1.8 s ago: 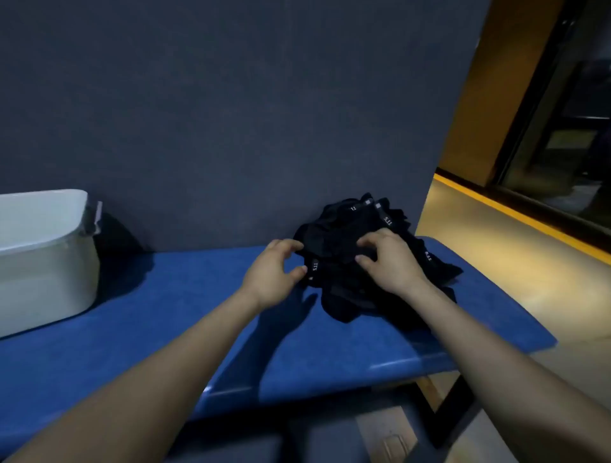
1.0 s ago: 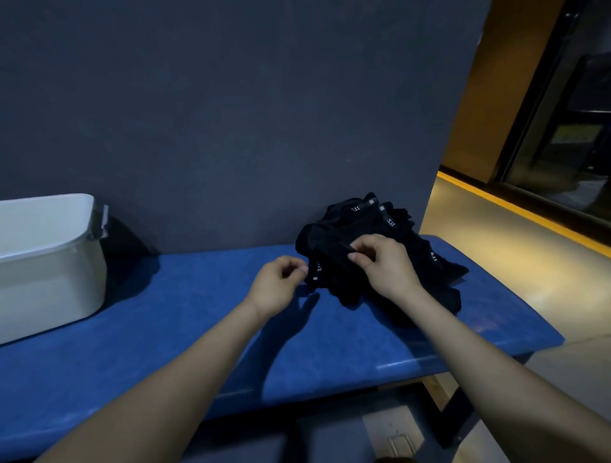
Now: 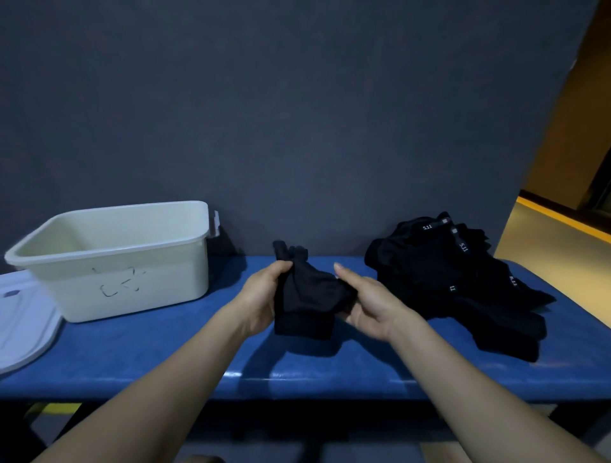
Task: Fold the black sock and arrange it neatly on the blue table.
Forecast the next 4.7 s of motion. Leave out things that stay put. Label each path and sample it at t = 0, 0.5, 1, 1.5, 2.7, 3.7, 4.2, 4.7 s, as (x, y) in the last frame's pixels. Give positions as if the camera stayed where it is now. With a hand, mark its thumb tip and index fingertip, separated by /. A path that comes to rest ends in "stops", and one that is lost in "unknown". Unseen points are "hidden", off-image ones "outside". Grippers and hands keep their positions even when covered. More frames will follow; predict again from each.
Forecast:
black fingerless glove: (307, 294) (299, 299) (290, 318) (294, 317) (309, 328) stops
black fingerless glove: hidden hidden hidden hidden (417, 292) (438, 276) (373, 274) (349, 273)
left hand: (295, 262)/(308, 267) (285, 273)/(294, 282) (283, 302)/(274, 289) (299, 328)/(301, 309) (402, 296)/(403, 281) (419, 282)/(407, 263) (356, 242)/(362, 242) (341, 249)/(328, 242)
right hand: (330, 269)/(321, 280) (320, 277)/(324, 285) (312, 296)/(325, 307) (311, 301)/(315, 299) (423, 302)/(417, 292) (460, 264)/(454, 254) (390, 274)/(382, 259) (364, 249)/(357, 248)

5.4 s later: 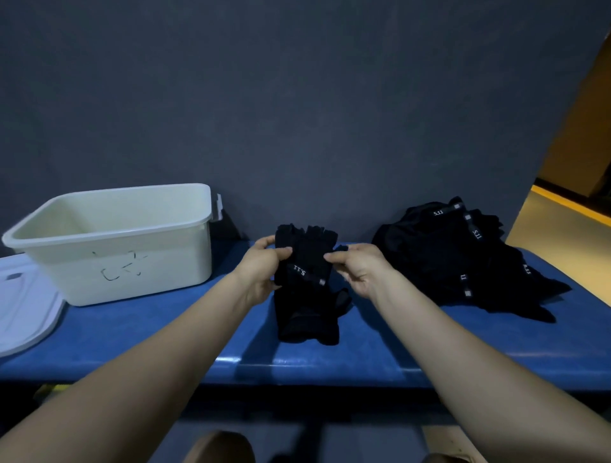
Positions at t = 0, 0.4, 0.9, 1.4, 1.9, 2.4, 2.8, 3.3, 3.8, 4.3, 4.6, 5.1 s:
black fingerless glove: (308, 320) (308, 320) (308, 320) (308, 320) (311, 335) (308, 307) (307, 304) (311, 295) (284, 246) (274, 241) (291, 241) (274, 241)
black fingerless glove: (305, 260) (303, 293) (310, 301) (309, 301) (307, 297) (309, 286) hidden hidden hidden hidden hidden hidden
left hand: (289, 250)/(287, 238) (290, 291)/(287, 278) (296, 305)/(285, 294) (300, 299)/(289, 278) (293, 328)/(303, 317) (296, 321)/(294, 300) (293, 305)/(275, 295) (294, 305)/(299, 294) (270, 253)/(276, 243) (265, 245)/(266, 239) (283, 233)/(284, 223) (424, 261)/(421, 245)
right hand: (322, 262)/(329, 250) (318, 293)/(320, 277) (328, 309)/(344, 292) (329, 302)/(335, 293) (324, 332)/(310, 313) (324, 307)/(324, 297) (321, 296)/(336, 292) (335, 312)/(320, 294) (315, 256)/(290, 246) (303, 247)/(280, 239) (326, 239)/(309, 232) (478, 251)/(481, 237)

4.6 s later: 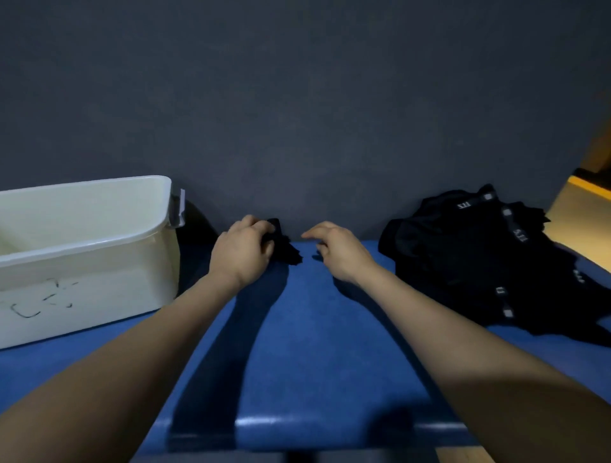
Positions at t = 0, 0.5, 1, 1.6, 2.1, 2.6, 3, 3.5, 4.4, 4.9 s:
black fingerless glove: (281, 245) (260, 244) stops
black fingerless glove: hidden (489, 247) (494, 249) (398, 280) (318, 373) (321, 373) (321, 400) stops
black fingerless glove: hidden hidden hidden hidden (477, 248) (477, 248) (477, 248) (482, 237) (386, 264) (338, 273)
left hand: (270, 237)/(271, 224) (456, 274)/(450, 251) (473, 257)/(458, 250) (376, 286)/(387, 254) (286, 360)/(252, 324) (307, 382)/(310, 342) (369, 307)/(369, 282) (458, 266)/(456, 242) (373, 244)/(377, 239) (326, 265)/(337, 254)
right hand: (325, 242)/(303, 233) (530, 261)/(532, 240) (533, 249)/(523, 237) (448, 287)/(431, 282) (363, 384)/(345, 389) (330, 392)/(326, 348) (424, 301)/(416, 287) (498, 237)/(522, 226) (410, 229)/(400, 211) (362, 268)/(352, 269)

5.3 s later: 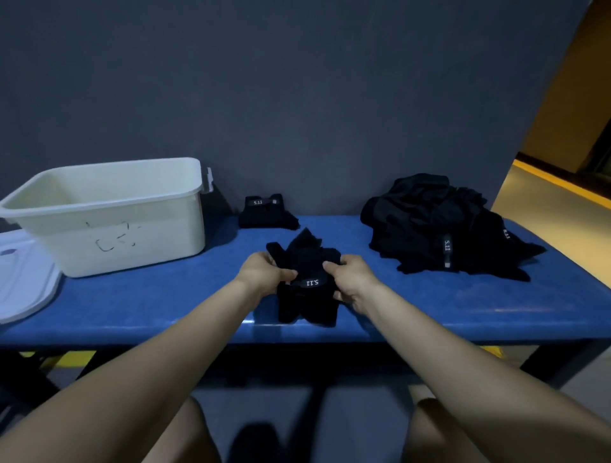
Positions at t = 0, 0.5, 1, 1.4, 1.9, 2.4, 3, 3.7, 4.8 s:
black fingerless glove: (307, 310) (307, 310) (307, 310) (308, 317) (310, 325) (310, 325) (309, 321) (318, 284) (320, 285)
black fingerless glove: (306, 264) (306, 276) (309, 280) (311, 278) (309, 285) (310, 288) (315, 279) (303, 258) hidden
left hand: (296, 274)/(287, 269) (291, 279)/(275, 276) (293, 294)/(269, 289) (301, 334)/(304, 280) (297, 275)/(308, 262) (305, 292)/(300, 262) (290, 333)/(308, 296) (302, 279)/(300, 278) (309, 298)/(315, 274)
right hand: (322, 264)/(322, 265) (333, 276)/(340, 272) (332, 288)/(334, 286) (314, 321)/(311, 291) (319, 272)/(313, 258) (312, 293)/(322, 263) (323, 342)/(310, 298) (332, 277)/(331, 279) (332, 299)/(320, 274)

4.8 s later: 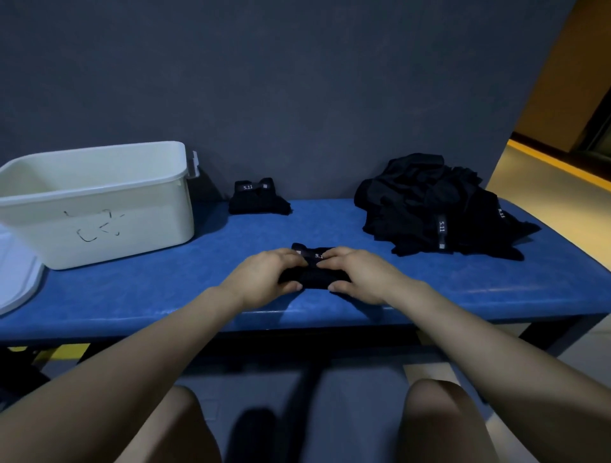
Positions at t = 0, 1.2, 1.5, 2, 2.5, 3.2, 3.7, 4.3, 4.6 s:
black fingerless glove: (313, 269) (320, 221) (332, 198) (331, 191) (326, 193) stops
black fingerless glove: hidden hidden hidden hidden (422, 221) (407, 212) (332, 221) (307, 271) (315, 276)
left hand: (302, 282)/(308, 259) (298, 229)/(311, 224) (310, 205)/(319, 204) (314, 198)/(325, 186) (407, 222)/(410, 207) (394, 182)/(397, 208) (316, 221)/(328, 201) (292, 244)/(284, 235) (295, 239)/(298, 228)
right hand: (325, 284)/(314, 259) (344, 229)/(332, 230) (356, 210)/(339, 207) (358, 201)/(338, 188) (441, 217)/(445, 202) (424, 208)/(421, 199) (363, 212)/(364, 224) (314, 262)/(340, 254) (325, 261)/(337, 257)

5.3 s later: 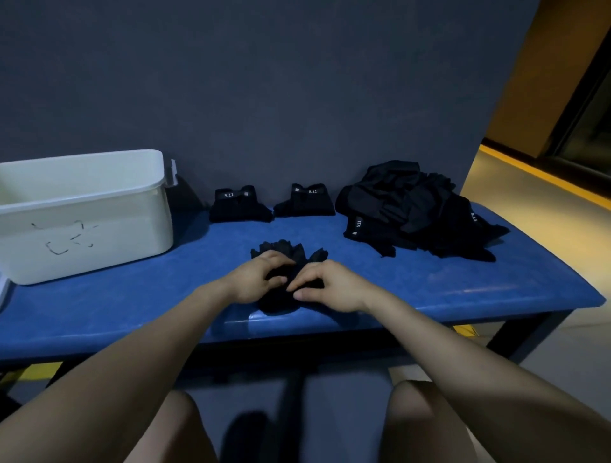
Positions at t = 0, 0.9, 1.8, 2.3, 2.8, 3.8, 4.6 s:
black fingerless glove: (370, 235) (368, 229) (384, 213) (385, 210) (368, 212) (294, 218) (284, 265)
left hand: (286, 279)/(294, 262) (358, 240)/(362, 226) (370, 211)/(372, 204) (358, 174)/(363, 210) (363, 201)/(361, 193) (278, 220)/(286, 202) (270, 280)/(255, 259)
right hand: (293, 295)/(286, 289) (372, 236)/(371, 222) (390, 206)/(385, 205) (404, 202)/(402, 198) (394, 226)/(389, 215) (313, 225)/(311, 205) (307, 267)/(312, 253)

